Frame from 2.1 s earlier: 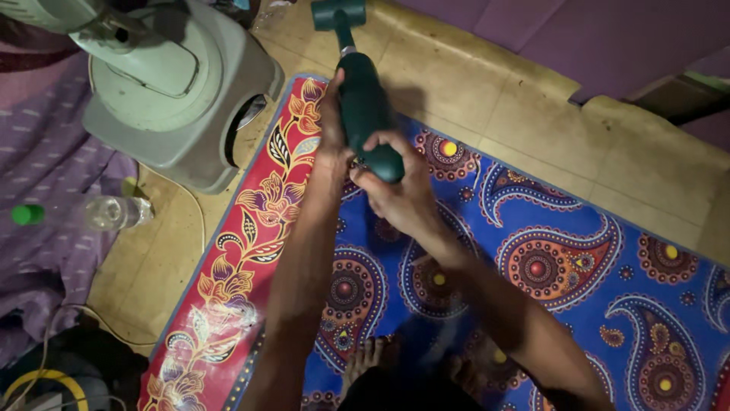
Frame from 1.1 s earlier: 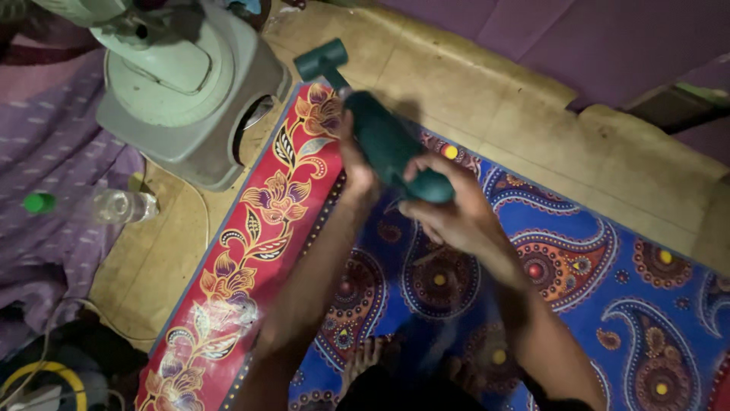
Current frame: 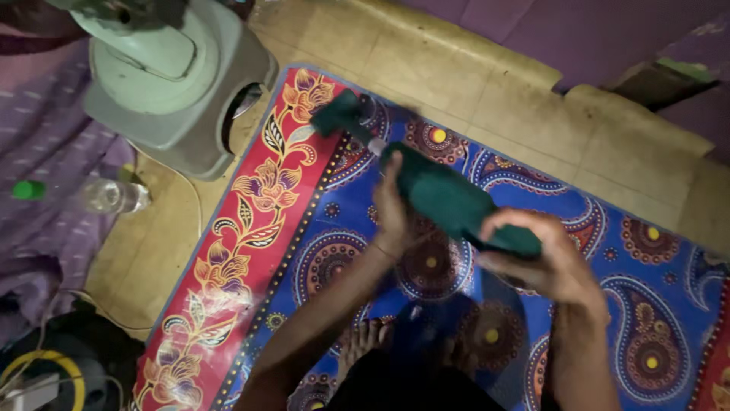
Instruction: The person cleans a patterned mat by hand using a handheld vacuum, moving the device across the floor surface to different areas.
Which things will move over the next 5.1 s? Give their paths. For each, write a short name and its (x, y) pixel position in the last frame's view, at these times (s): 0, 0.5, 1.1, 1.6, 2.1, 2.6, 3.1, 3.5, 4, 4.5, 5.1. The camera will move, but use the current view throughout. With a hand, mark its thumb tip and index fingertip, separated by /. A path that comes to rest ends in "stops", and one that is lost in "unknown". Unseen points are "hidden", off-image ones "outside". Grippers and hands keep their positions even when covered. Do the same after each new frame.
dark green handheld vacuum: (433, 190) (482, 192) (394, 190) (407, 225) (518, 279) (470, 241) (584, 291) (470, 204) (615, 381) (577, 360) (578, 347)
left hand: (393, 158)/(409, 157) (435, 164)/(446, 164) (350, 165)/(370, 162) (357, 205)/(369, 197) (453, 247)/(468, 244) (428, 207)/(440, 208) (533, 251)/(543, 255) (440, 162)/(459, 173) (578, 317)/(586, 330) (559, 297)/(557, 303) (573, 299)/(574, 289)
right hand: (480, 263)/(484, 242) (539, 228)/(550, 187) (439, 231)/(441, 186) (458, 268)/(456, 220) (592, 333)/(585, 282) (530, 297)/(536, 249) (656, 359)/(654, 312) (509, 263)/(527, 224) outside outside outside/(623, 408)

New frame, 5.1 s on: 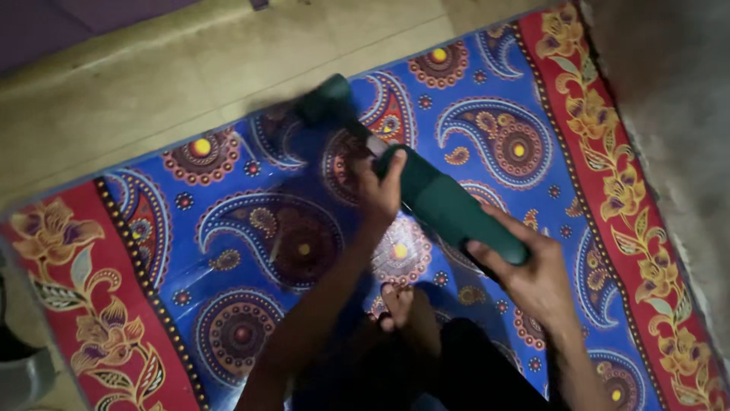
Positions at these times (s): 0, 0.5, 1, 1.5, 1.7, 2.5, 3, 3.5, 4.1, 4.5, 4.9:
dark green handheld vacuum: (433, 196) (534, 290) (507, 218) (486, 200) (475, 171) (528, 194) (536, 188) (597, 294) (583, 162) (601, 268) (595, 134)
left hand: (404, 164)/(402, 154) (527, 266)/(509, 229) (493, 183)/(492, 163) (466, 166)/(472, 153) (440, 136)/(449, 127) (504, 150)/(513, 156) (512, 143)/(519, 135) (577, 292)/(587, 244) (574, 125)/(568, 117) (579, 237)/(587, 218) (595, 103)/(600, 100)
right hand: (471, 248)/(486, 209) (575, 346)/(588, 306) (536, 275)/(553, 234) (516, 287)/(514, 234) (508, 236)/(515, 189) (561, 269)/(562, 228) (558, 256)/(571, 217) (618, 374)/(617, 332) (594, 217)/(609, 182) (645, 388)/(622, 334) (574, 195)/(587, 175)

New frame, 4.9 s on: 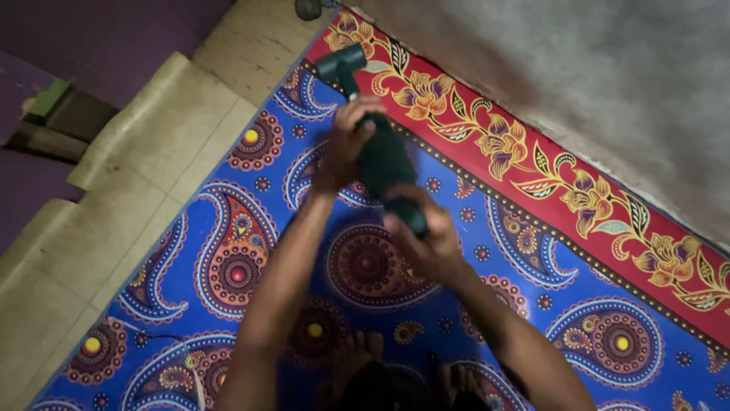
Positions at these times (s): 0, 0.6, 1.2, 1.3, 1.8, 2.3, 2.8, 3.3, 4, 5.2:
dark green handheld vacuum: (382, 154) (474, 246) (433, 147) (451, 150) (629, 311) (498, 203) (423, 136) (539, 247) (668, 357) (464, 193)
left hand: (371, 124)/(381, 114) (456, 208)/(452, 178) (423, 120)/(430, 105) (437, 119)/(443, 105) (629, 278)/(623, 252) (490, 166)/(493, 151) (410, 116)/(416, 99) (544, 213)/(545, 192) (693, 332)/(703, 321) (449, 154)/(448, 146)
right hand: (387, 224)/(390, 199) (522, 318)/(519, 285) (448, 205)/(450, 181) (470, 205)/(475, 181) (682, 397)/(683, 372) (513, 267)/(514, 244) (435, 197)/(440, 177) (550, 321)/(557, 305) outside (494, 247)/(496, 225)

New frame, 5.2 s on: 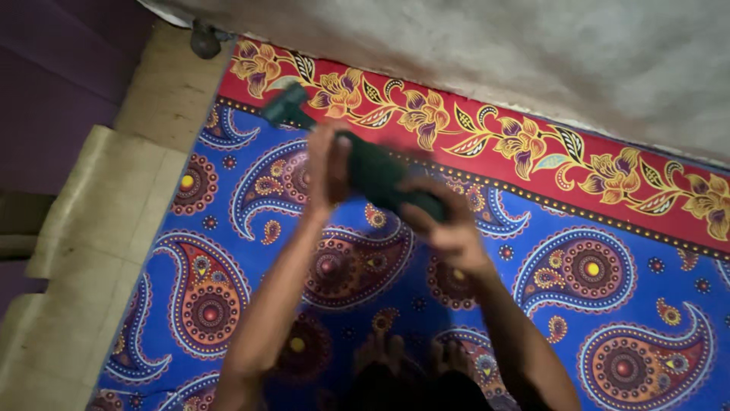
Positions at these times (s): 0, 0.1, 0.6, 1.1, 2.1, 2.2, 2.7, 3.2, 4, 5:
dark green handheld vacuum: (370, 170) (425, 205) (446, 205) (369, 202) (348, 202) (385, 229) (359, 234) (465, 255) (393, 237) (492, 248)
left hand: (347, 138)/(347, 132) (403, 173)/(396, 164) (432, 180)/(414, 157) (342, 182)/(333, 165) (321, 184)/(312, 171) (370, 213)/(352, 198) (334, 211)/(331, 197) (452, 262)/(426, 220) (375, 218)/(365, 204) (472, 225)/(460, 205)
right hand: (406, 212)/(405, 191) (473, 253)/(474, 228) (494, 258)/(495, 230) (417, 239)/(408, 214) (390, 224)/(380, 202) (452, 259)/(439, 231) (405, 272)/(397, 244) (539, 298)/(528, 267) (448, 273)/(440, 244) (535, 289)/(530, 260)

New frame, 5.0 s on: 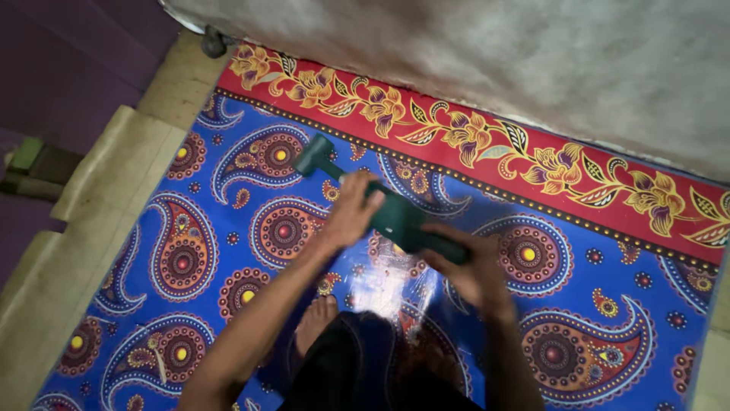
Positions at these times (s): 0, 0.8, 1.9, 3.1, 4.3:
dark green handheld vacuum: (395, 216) (433, 218) (456, 187) (538, 304) (630, 370)
left hand: (382, 194)/(376, 176) (434, 197)/(424, 182) (458, 157)/(453, 142) (552, 273)/(545, 241) (611, 400)/(629, 315)
right hand: (425, 256)/(425, 228) (468, 270)/(475, 248) (477, 230)/(488, 209) (556, 382)/(582, 369) outside

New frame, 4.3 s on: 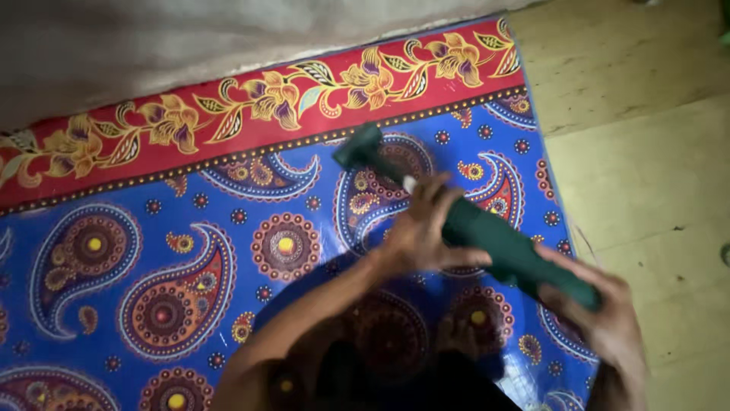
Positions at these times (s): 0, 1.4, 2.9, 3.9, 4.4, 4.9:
dark green handheld vacuum: (481, 233) (437, 204) (468, 189) (587, 361) (521, 194) (559, 331)
left hand: (481, 266)/(460, 192) (436, 193)/(423, 150) (440, 192)/(480, 166) (542, 339)/(592, 326) (485, 192)/(522, 151) (527, 320)/(559, 298)
right hand: (539, 293)/(540, 250) (462, 253)/(468, 210) (482, 226)/(498, 199) (622, 410)/(619, 382) (547, 234)/(553, 205) (618, 394)/(617, 354)

